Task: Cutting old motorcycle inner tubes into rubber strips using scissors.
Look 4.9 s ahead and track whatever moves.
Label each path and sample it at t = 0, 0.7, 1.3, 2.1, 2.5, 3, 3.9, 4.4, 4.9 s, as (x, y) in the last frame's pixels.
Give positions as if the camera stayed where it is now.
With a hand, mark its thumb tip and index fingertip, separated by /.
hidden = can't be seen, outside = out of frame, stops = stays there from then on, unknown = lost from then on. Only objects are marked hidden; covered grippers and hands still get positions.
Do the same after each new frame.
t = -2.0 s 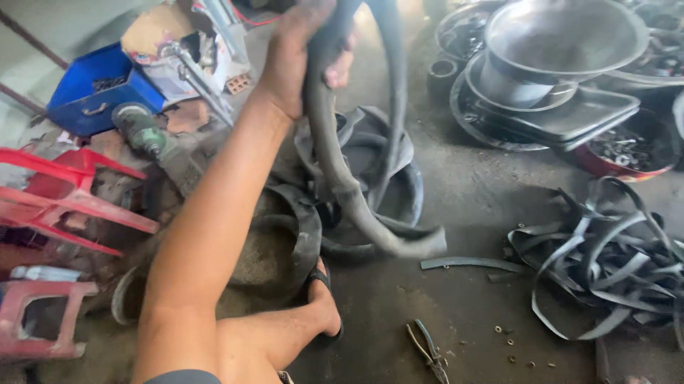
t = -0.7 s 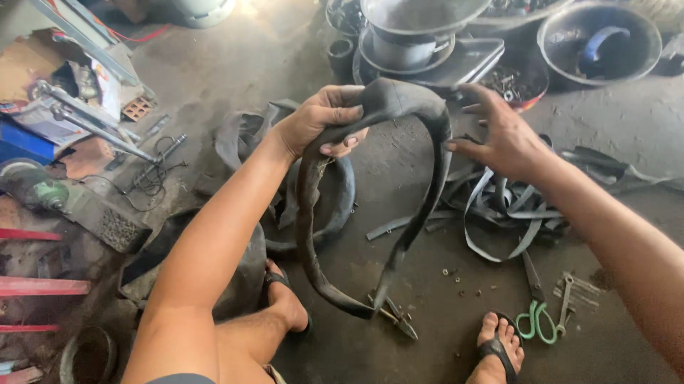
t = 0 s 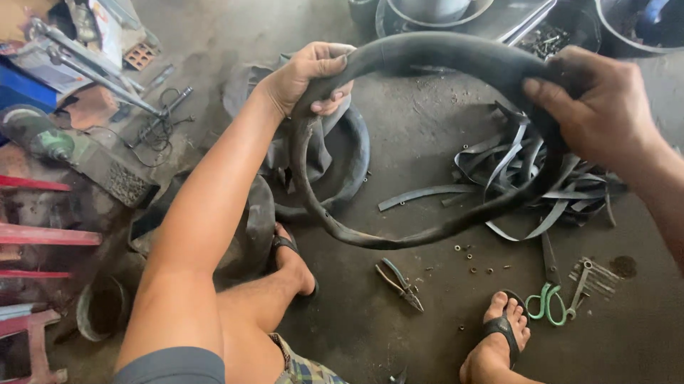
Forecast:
black rubber inner tube: (433, 49) (437, 52) (491, 58) (471, 76) (470, 71) (482, 86) (426, 128) (441, 178) (424, 158)
left hand: (342, 59)/(362, 70) (336, 61)/(359, 69) (371, 175)/(376, 181) (362, 184)/(383, 172) (361, 184)/(383, 164) (356, 180)/(381, 172) (368, 203)/(365, 202) (387, 321)/(385, 315) (385, 262)/(372, 253)
right hand: (534, 88)/(548, 91) (528, 86)/(541, 89) (580, 57)/(571, 70) (555, 112)/(558, 121) (551, 113)/(555, 125) (566, 106)/(566, 123) (613, 289)/(615, 277) (561, 338)/(580, 325) (565, 327)/(592, 325)

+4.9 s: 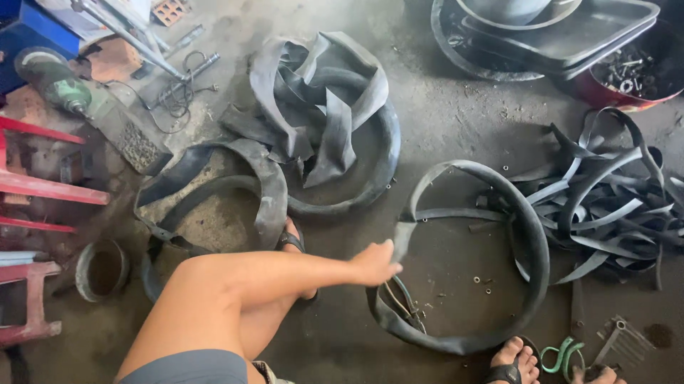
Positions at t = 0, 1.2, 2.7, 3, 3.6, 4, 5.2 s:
black rubber inner tube: (462, 165) (510, 124) (523, 115) (493, 107) (529, 118) (531, 119) (430, 281)
green-handled scissors: (572, 339) (572, 339) (499, 285) (474, 269) (471, 220) (474, 228) (504, 266)
left hand: (399, 270)/(387, 258) (407, 180)/(400, 185) (426, 173)/(421, 162) (422, 162)/(422, 166) (446, 182)/(445, 178) (443, 183)/(443, 178) (374, 159)/(379, 156)
right hand: (579, 364)/(611, 370) (581, 367)/(606, 367) (502, 315)/(506, 307) (478, 291)/(478, 302) (477, 243)/(472, 233) (470, 254)/(488, 260) (499, 285)/(509, 300)

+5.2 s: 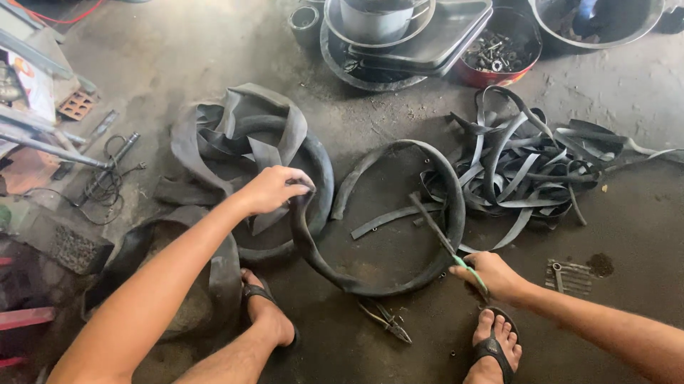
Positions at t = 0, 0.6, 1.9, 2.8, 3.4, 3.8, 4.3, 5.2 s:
black rubber inner tube: (390, 288) (385, 244) (385, 58) (363, 185) (315, 179) (314, 178) (336, 177) (344, 173)
green-handled scissors: (451, 252) (413, 194) hidden (485, 221) (470, 281) (479, 284) (459, 286) (447, 275)
left hand: (306, 192)/(311, 188) (390, 190)/(395, 189) (113, 46)/(81, 10) (420, 198)/(449, 198) (358, 153)/(357, 143) (343, 163)/(352, 168) (388, 172)/(387, 175) (381, 179)/(404, 173)
right hand: (451, 270)/(464, 281) (396, 248)/(393, 231) outside (466, 228)/(459, 219) (474, 310)/(479, 300) (494, 321)/(485, 309) (480, 318)/(467, 307) (462, 295)/(441, 301)

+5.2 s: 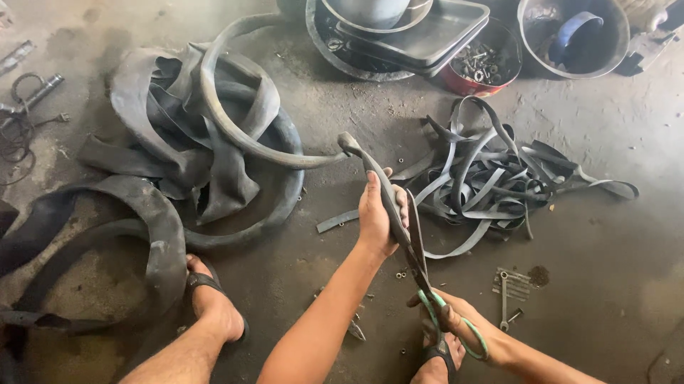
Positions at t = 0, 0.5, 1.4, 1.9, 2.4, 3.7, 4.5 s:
black rubber inner tube: (326, 160) (326, 161) (324, 162) (326, 161) (325, 163) (285, 146) (281, 196)
green-handled scissors: (427, 286) (426, 288) (426, 299) (431, 288) (432, 288) (443, 309) (429, 316)
left hand: (368, 175)/(391, 170) (367, 176)/(389, 173) (365, 182)/(391, 181) (386, 199)/(410, 199) (389, 202)/(410, 208) (314, 127)/(328, 124) (292, 174)/(326, 162)
right hand: (446, 311)/(413, 308) (441, 313)/(417, 308) (426, 312)/(427, 325) (432, 301)/(430, 320) (435, 298)/(428, 317) (446, 337)/(445, 327) (433, 340)/(437, 339)

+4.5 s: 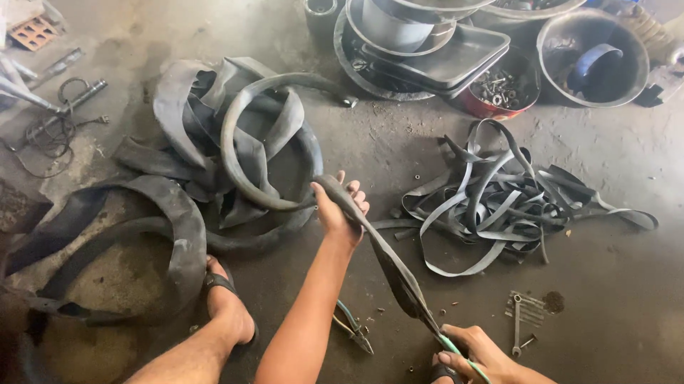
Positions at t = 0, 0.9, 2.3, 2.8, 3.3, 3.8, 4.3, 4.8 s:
black rubber inner tube: (299, 203) (300, 209) (303, 212) (304, 206) (305, 205) (310, 195) stops
green-handled scissors: (436, 331) (416, 307) (417, 306) (421, 302) (421, 304) (415, 298) stops
left hand: (311, 183)/(344, 173) (331, 187)/(345, 180) (333, 191)/(347, 180) (352, 204)/(363, 189) (347, 203)/(359, 189) (342, 194)/(361, 185) (341, 192)/(360, 183) (338, 192)/(357, 180)
right hand: (439, 355)/(443, 355) (426, 332)/(419, 331) (421, 323)/(429, 335) (423, 318)/(429, 328) (422, 322)/(438, 332) (418, 315)/(423, 323) (418, 316)/(433, 319) (419, 316)/(435, 318)

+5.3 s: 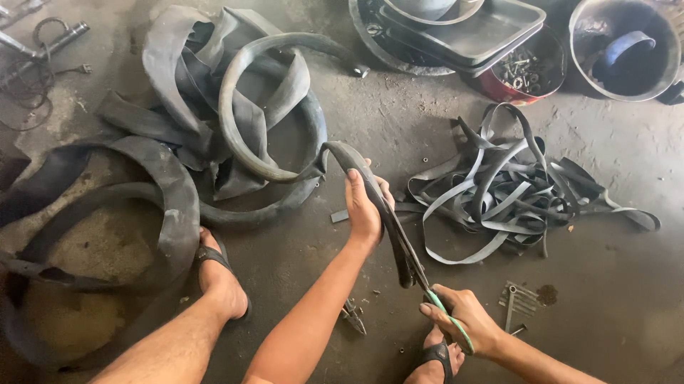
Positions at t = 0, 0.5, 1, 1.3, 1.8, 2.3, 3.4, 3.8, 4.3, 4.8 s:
left hand: (348, 172)/(367, 159) (335, 169)/(359, 153) (352, 169)/(372, 176) (349, 172)/(367, 174) (346, 172)/(364, 167) (351, 173)/(368, 175) (368, 189)/(387, 189) (331, 166)/(357, 160) (352, 173)/(377, 170) (349, 172)/(376, 170)
right hand: (423, 306)/(444, 310) (424, 309)/(444, 312) (424, 307)/(428, 304) (421, 303)/(436, 305) (420, 304)/(439, 308) (419, 305)/(435, 307) (423, 298)/(439, 305) (427, 313)/(440, 316) (427, 303)/(439, 300) (425, 301)/(443, 303)

